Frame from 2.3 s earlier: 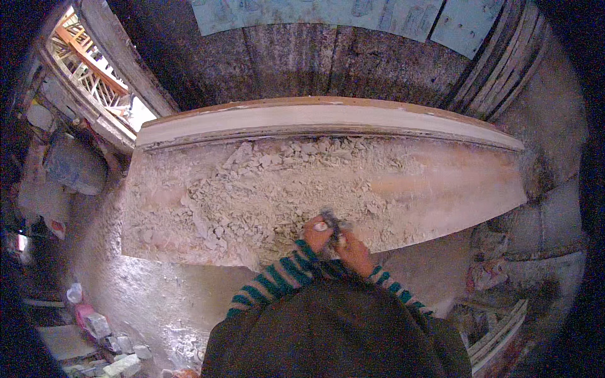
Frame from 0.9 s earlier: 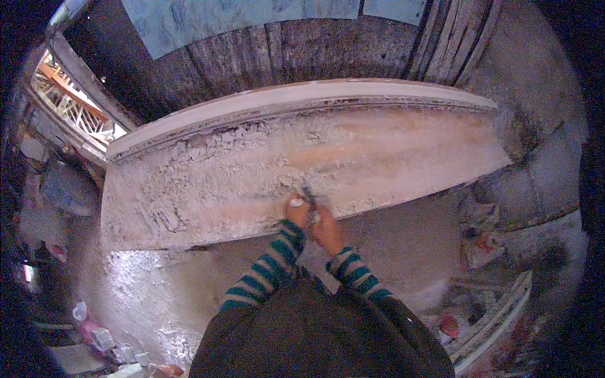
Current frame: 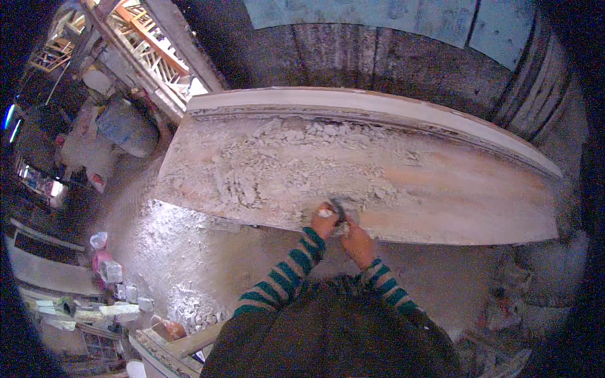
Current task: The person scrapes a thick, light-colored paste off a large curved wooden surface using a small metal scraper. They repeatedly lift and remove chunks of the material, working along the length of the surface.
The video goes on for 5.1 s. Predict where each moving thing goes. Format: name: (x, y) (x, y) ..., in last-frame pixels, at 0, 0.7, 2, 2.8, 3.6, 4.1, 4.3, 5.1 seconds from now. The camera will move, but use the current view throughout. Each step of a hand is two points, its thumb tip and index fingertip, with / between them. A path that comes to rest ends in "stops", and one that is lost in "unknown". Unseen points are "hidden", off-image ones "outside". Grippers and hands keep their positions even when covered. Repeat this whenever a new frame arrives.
small metal scraper: (341, 215) (209, 171) (295, 170) (198, 148) (263, 203) (220, 188) (215, 186) (257, 182)
small white-handled brush: (336, 216) (207, 167) (200, 219) (189, 174) (190, 197) (188, 185) (180, 182) (249, 193)
left hand: (339, 214)/(335, 211) (209, 166)/(208, 163) (192, 223)/(190, 224) (187, 173)/(184, 173) (191, 198)/(189, 196) (188, 184)/(186, 183) (180, 178)/(177, 177) (253, 189)/(250, 187)
right hand: (344, 238)/(348, 218) (207, 186)/(214, 170) (297, 175)/(311, 171) (198, 151)/(210, 145) (263, 210)/(272, 206) (218, 192)/(228, 190) (214, 190)/(225, 188) (256, 199)/(265, 186)

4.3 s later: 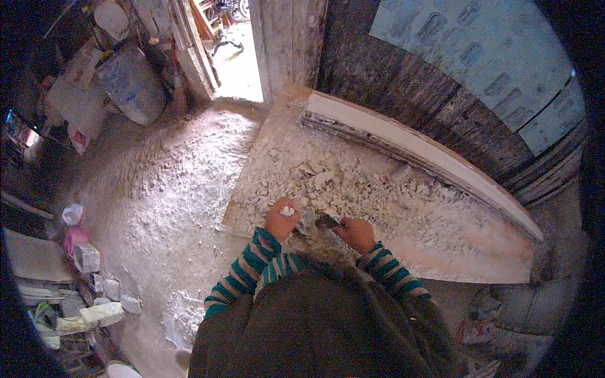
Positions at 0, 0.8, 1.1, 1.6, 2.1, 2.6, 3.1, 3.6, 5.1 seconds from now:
small metal scraper: (332, 223) (390, 231) (355, 226) (292, 210) (269, 169) (283, 227) (261, 195) (299, 220) (306, 177)
small white-handled brush: (300, 218) (382, 242) (346, 233) (284, 205) (255, 174) (275, 219) (248, 191) (287, 215) (298, 174)
left hand: (298, 212)/(295, 209) (386, 238)/(384, 236) (352, 232)/(350, 229) (287, 205)/(285, 202) (257, 174)/(254, 171) (279, 218)/(277, 215) (249, 186)/(245, 185) (292, 210)/(290, 205) (301, 170)/(299, 166)
right hand: (335, 231)/(343, 227) (389, 249)/(398, 236) (354, 245)/(360, 234) (289, 228)/(295, 207) (273, 201)/(274, 173) (283, 247)/(286, 217) (268, 217)/(263, 189) (297, 240)/(300, 211) (303, 188)/(306, 173)

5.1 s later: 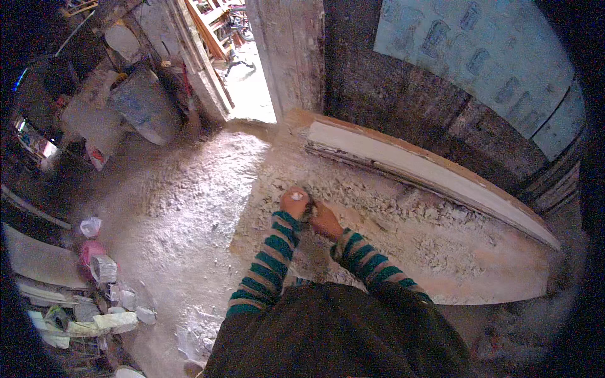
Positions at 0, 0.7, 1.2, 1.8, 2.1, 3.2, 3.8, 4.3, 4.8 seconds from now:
small metal scraper: (311, 205) (291, 211) (282, 212) (304, 200) (299, 194) (277, 180) (263, 171) (266, 184) (397, 266)
small white-handled brush: (303, 202) (280, 207) (271, 210) (290, 205) (288, 194) (268, 185) (255, 181) (246, 194) (313, 228)
left hand: (306, 198)/(304, 195) (283, 205)/(279, 204) (274, 206)/(271, 206) (294, 201)/(292, 199) (293, 191)/(289, 189) (273, 179)/(269, 178) (256, 174)/(253, 174) (239, 186)/(236, 184) (304, 232)/(297, 230)
right hand: (308, 217)/(311, 201) (297, 229)/(296, 203) (282, 230)/(283, 211) (304, 224)/(308, 199) (297, 212)/(303, 195) (274, 199)/(279, 183) (259, 182)/(264, 171) (265, 200)/(268, 181) (393, 280)/(401, 275)

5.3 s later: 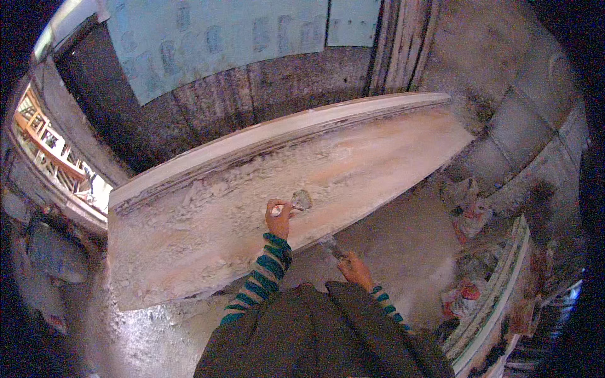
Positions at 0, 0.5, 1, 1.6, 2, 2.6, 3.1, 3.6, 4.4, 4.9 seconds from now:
small metal scraper: (336, 250) (390, 245) (409, 193) (399, 176) (417, 178) (383, 187) (376, 192) (373, 197) stops
small white-handled brush: (295, 202) (236, 206) (337, 189) (318, 184) (272, 183) (231, 203) (193, 227) (190, 228) (170, 246) (194, 256)
left hand: (288, 203)/(283, 204) (239, 202)/(236, 202) (334, 190)/(331, 186) (310, 186)/(308, 185) (274, 182)/(270, 181) (233, 205)/(228, 202) (197, 224)/(192, 223) (187, 229)/(183, 228) (170, 244)/(166, 242) (194, 263)/(189, 259)
right hand: (338, 265)/(343, 255) (390, 258)/(394, 255) (411, 204)/(413, 200) (407, 185)/(406, 179) (422, 186)/(421, 180) (393, 196)/(392, 189) (385, 202)/(384, 194) (382, 208)/(381, 199) stops

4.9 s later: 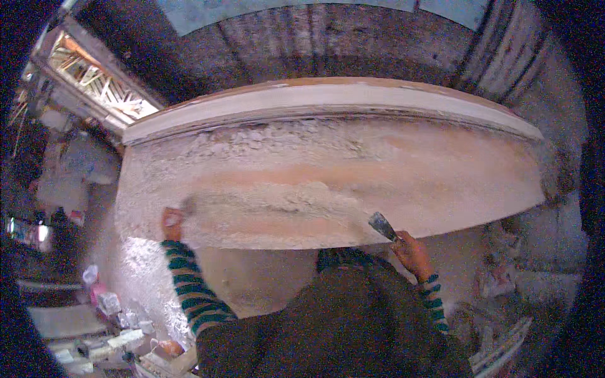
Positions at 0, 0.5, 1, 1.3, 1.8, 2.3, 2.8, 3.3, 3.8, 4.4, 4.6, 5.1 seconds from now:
small metal scraper: (386, 230) (446, 213) (461, 216) (474, 201) (484, 219) (477, 213) (468, 194) (449, 184) (435, 185) (424, 183) (419, 185) (429, 193)
small white-handled brush: (183, 209) (354, 211) (217, 247) (424, 205) (291, 202) (467, 190) (256, 208) (377, 139) (199, 183) (280, 139) (215, 148) (281, 142)
left hand: (181, 216)/(177, 211) (333, 218)/(329, 212) (223, 245)/(219, 240) (419, 212)/(416, 208) (282, 200)/(280, 193) (465, 191)/(463, 186) (262, 205)/(259, 198) (374, 136)/(370, 134) (201, 176)/(195, 176) (277, 140)/(273, 139) (218, 155)/(215, 154) (279, 144)/(272, 136)
right hand: (394, 248)/(398, 236) (453, 230)/(454, 221) (469, 227)/(468, 216) (481, 213)/(481, 203) (488, 231)/(489, 222) (479, 224)/(480, 218) (474, 202)/(473, 197) (457, 195)/(457, 189) (444, 196)/(445, 188) (434, 196)/(434, 186) (430, 199)/(430, 188) (439, 208)/(440, 198)

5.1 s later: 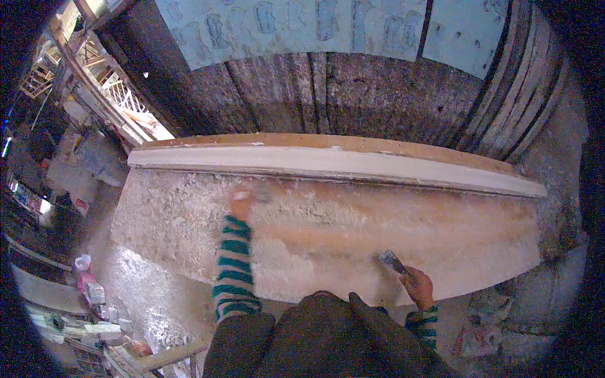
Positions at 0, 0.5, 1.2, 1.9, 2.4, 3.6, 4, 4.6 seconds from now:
small metal scraper: (395, 264) (398, 268) (406, 260) (396, 252) (353, 253) (291, 252) (263, 237) (204, 186)
small white-handled brush: (256, 195) (253, 196) (278, 206) (355, 194) (175, 210) (141, 214) (224, 218) (211, 188)
left hand: (253, 197)/(248, 188) (254, 196)/(249, 192) (273, 204)/(268, 201) (351, 192)/(348, 188) (180, 206)/(177, 204) (144, 211)/(141, 209) (217, 214)/(215, 211) (212, 190)/(212, 192)
right hand: (402, 280)/(407, 269) (403, 283)/(407, 272) (414, 275)/(416, 263) (407, 268)/(409, 255) (360, 270)/(365, 259) (295, 268)/(302, 256) (272, 253)/(279, 241) (199, 201)/(207, 190)

